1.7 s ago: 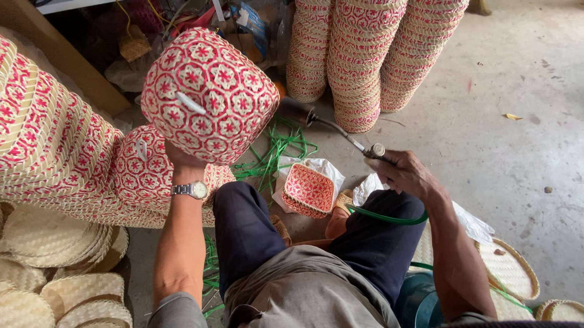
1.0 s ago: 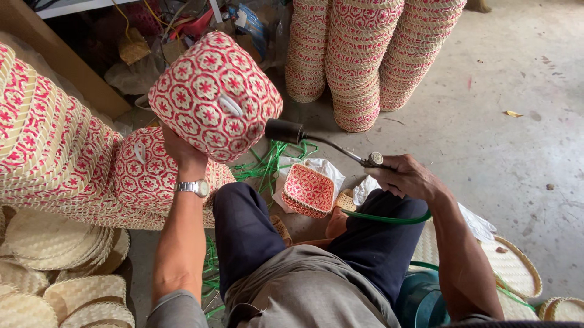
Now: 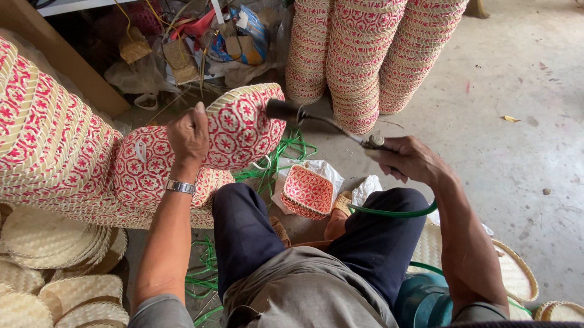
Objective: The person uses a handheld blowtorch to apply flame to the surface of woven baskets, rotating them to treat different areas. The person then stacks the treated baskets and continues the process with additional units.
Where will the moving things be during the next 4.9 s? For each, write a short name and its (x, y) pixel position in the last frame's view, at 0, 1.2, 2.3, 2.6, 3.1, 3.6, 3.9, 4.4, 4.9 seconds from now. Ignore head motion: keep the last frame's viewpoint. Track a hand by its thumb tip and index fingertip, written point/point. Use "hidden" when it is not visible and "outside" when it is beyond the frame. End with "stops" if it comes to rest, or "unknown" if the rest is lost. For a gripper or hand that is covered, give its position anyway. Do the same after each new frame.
gas blowtorch with green hose: (347, 133) (338, 129) (349, 137) (346, 141) (335, 146) (326, 156) (337, 158) (366, 124) (331, 144)
red-patterned woven basket with white loop: (241, 126) (248, 115) (227, 110) (229, 107) (228, 106) (222, 105) (223, 102) (244, 121) (250, 125)
left hand: (199, 105)/(200, 128) (230, 125)/(240, 126) (190, 127)/(192, 116) (188, 131)/(194, 119) (191, 130)/(197, 121) (204, 123)/(207, 123) (189, 121)/(192, 111) (196, 116)/(202, 114) (231, 114)/(234, 110)
right hand: (368, 153)/(386, 171) (355, 151)/(369, 162) (369, 156)/(381, 173) (366, 160)/(380, 176) (353, 165)/(365, 181) (349, 173)/(357, 186) (358, 173)/(370, 188) (385, 140)/(383, 153) (354, 161)/(354, 166)

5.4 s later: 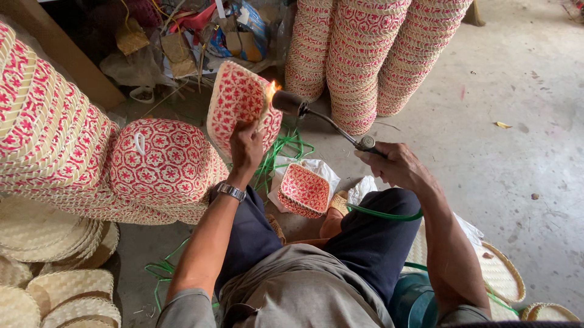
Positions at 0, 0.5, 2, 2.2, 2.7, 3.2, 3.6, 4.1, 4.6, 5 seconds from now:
gas blowtorch with green hose: (341, 131) (354, 120) (350, 104) (341, 105) (290, 163) (311, 140) (318, 133) (325, 125) (326, 145) (321, 153)
red-patterned woven basket with white loop: (243, 109) (244, 101) (310, 179) (306, 180) (281, 147) (269, 139) (254, 132) (237, 115) (235, 111) (234, 103)
left hand: (261, 124)/(258, 116) (270, 149)/(271, 140) (270, 179)/(255, 153) (271, 192)/(272, 184) (257, 175)/(253, 169) (252, 174)/(247, 163) (243, 170)/(239, 159) (229, 160)/(230, 154) (238, 155)/(236, 151) (244, 151)/(237, 149)
right hand: (361, 155)/(368, 166) (370, 143)/(374, 157) (345, 139)/(359, 150) (337, 138)/(348, 144) (310, 181)/(314, 177) (323, 164)/(330, 162) (329, 155)/(343, 157) (340, 154)/(351, 155) (347, 166)/(353, 167) (341, 173)/(349, 172)

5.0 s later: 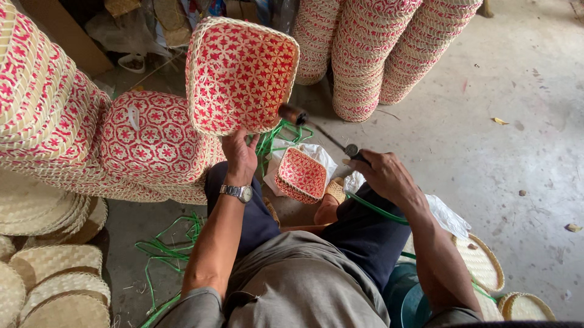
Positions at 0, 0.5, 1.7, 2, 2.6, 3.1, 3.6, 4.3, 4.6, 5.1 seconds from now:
gas blowtorch with green hose: (331, 138) (328, 129) (320, 125) (343, 122) (321, 123) (337, 116) (380, 103) (362, 112) (359, 117) (357, 120)
red-patterned woven basket with white loop: (241, 77) (260, 80) (283, 88) (268, 79) (292, 97) (275, 96) (165, 38) (151, 126) (150, 128) (139, 113)
left hand: (247, 130)/(240, 127) (255, 129)/(249, 122) (272, 138)/(270, 136) (261, 132)/(256, 132) (268, 138)/(269, 140) (253, 137)/(256, 137) (124, 81)/(127, 85) (142, 130)/(115, 113) (190, 109)/(172, 94) (91, 73)/(87, 72)
right hand: (350, 162)/(357, 161) (345, 155)/(352, 154) (334, 153)/(341, 149) (353, 154)/(361, 157) (331, 151)/(339, 150) (349, 153)/(352, 153) (376, 138)/(375, 149) (362, 146)/(362, 155) (359, 151)/(361, 163) (357, 153)/(359, 165)

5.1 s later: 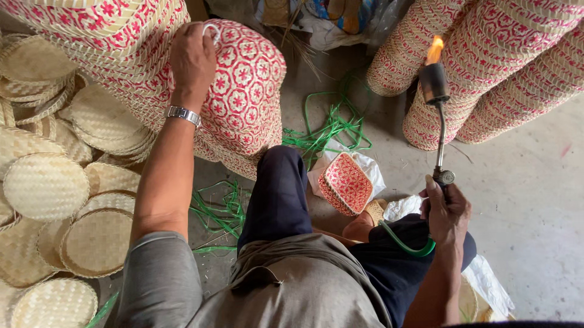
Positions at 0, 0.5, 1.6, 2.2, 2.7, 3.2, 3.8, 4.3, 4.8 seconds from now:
gas blowtorch with green hose: (441, 146) (431, 144) (405, 142) (407, 136) (430, 152) (422, 151) (451, 139) (460, 147) (454, 147)
red-patterned woven basket with white loop: (232, 77) (229, 93) (227, 99) stops
red-patterned square woven basket: (345, 183) (345, 183) (348, 179) (351, 157) (347, 62) (350, 61) (355, 74) (353, 84) (351, 93)
left hand: (208, 31)/(204, 29) (211, 55)/(208, 51) (341, 172)/(327, 179) (334, 164)/(329, 165) (323, 99)/(313, 90) (320, 100)/(306, 92) (316, 107)/(304, 95) (311, 105)/(297, 84) (310, 104)/(304, 89)
right hand: (430, 180)/(426, 192) (421, 176)/(418, 188) (399, 169)/(396, 169) (406, 162)/(401, 172) (438, 180)/(441, 185) (427, 182)/(433, 188) (450, 173)/(451, 191) (464, 178)/(458, 198) (461, 183)/(453, 200)

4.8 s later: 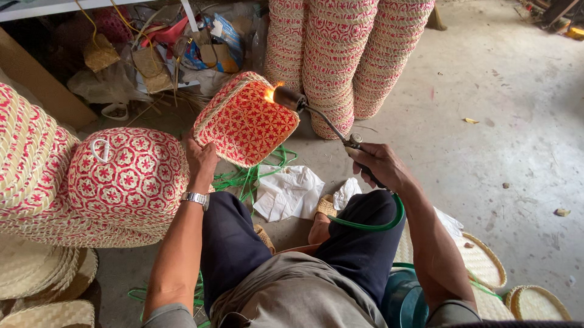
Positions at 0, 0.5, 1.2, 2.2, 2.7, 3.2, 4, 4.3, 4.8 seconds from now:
gas blowtorch with green hose: (332, 127) (325, 126) (333, 120) (320, 124) (284, 160) (286, 155) (300, 134) (300, 133) (306, 131)
red-patterned square woven basket: (246, 119) (260, 128) (272, 124) (286, 178) (262, 145) (263, 142) (256, 140) (252, 137) (243, 125)
left hand: (214, 143)/(203, 134) (228, 149)/(215, 136) (249, 161)/(252, 153) (256, 156)/(252, 158) (233, 166)/(229, 158) (237, 169)/(235, 169) (235, 169)/(228, 171) (233, 167)/(227, 170) (227, 160)/(220, 160)
right hand: (351, 151)/(355, 167) (338, 151)/(346, 169) (325, 156)/(336, 160) (327, 155)/(335, 150) (300, 183)/(309, 181) (300, 179)/(310, 181) (310, 166)/(321, 172) (313, 162)/(325, 169) (320, 160)/(333, 170)

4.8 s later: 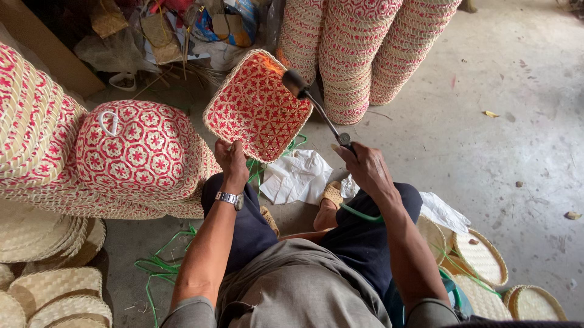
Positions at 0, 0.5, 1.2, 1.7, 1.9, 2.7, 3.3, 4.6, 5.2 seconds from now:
gas blowtorch with green hose: (327, 118) (336, 136) (307, 152) (319, 135) (313, 134) (325, 124) (309, 156) (351, 105) (364, 139)
red-patterned square woven basket: (258, 106) (238, 94) (257, 96) (267, 95) (276, 93) (281, 106) (263, 97) (281, 126) (262, 121)
left hand: (239, 141)/(232, 140) (228, 138)/(221, 128) (243, 144)/(233, 137) (252, 146)/(240, 137) (263, 143)/(256, 134) (265, 149)/(253, 139) (251, 147)/(231, 135) (291, 168)/(289, 170) (221, 114)/(221, 124)
right hand: (338, 150)/(350, 162) (351, 156)/(362, 173) (326, 167)/(338, 171) (330, 158)/(340, 166) (328, 159)/(335, 170) (333, 154)/(344, 162) (328, 175)/(334, 179) (348, 140)/(361, 146) (380, 162)/(397, 172)

